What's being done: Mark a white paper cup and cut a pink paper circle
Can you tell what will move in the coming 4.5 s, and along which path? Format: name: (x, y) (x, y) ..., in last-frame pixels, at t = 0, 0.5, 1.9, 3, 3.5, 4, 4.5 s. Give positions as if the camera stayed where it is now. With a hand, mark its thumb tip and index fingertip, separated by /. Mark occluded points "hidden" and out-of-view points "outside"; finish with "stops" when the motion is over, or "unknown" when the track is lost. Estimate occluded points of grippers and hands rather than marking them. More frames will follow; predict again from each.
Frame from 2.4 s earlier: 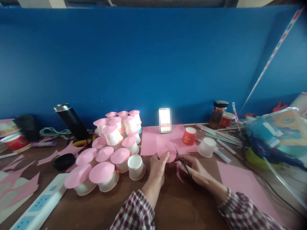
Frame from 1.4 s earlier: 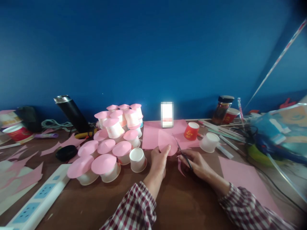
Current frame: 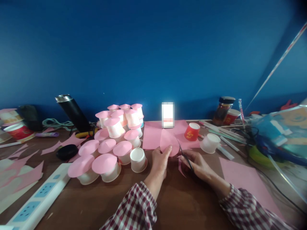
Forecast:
left hand: (172, 145)/(173, 147) (172, 145)/(172, 146) (171, 144)/(167, 140) (170, 143)/(168, 143) (170, 143)/(168, 141) (170, 144)/(167, 142) (170, 143)/(169, 144)

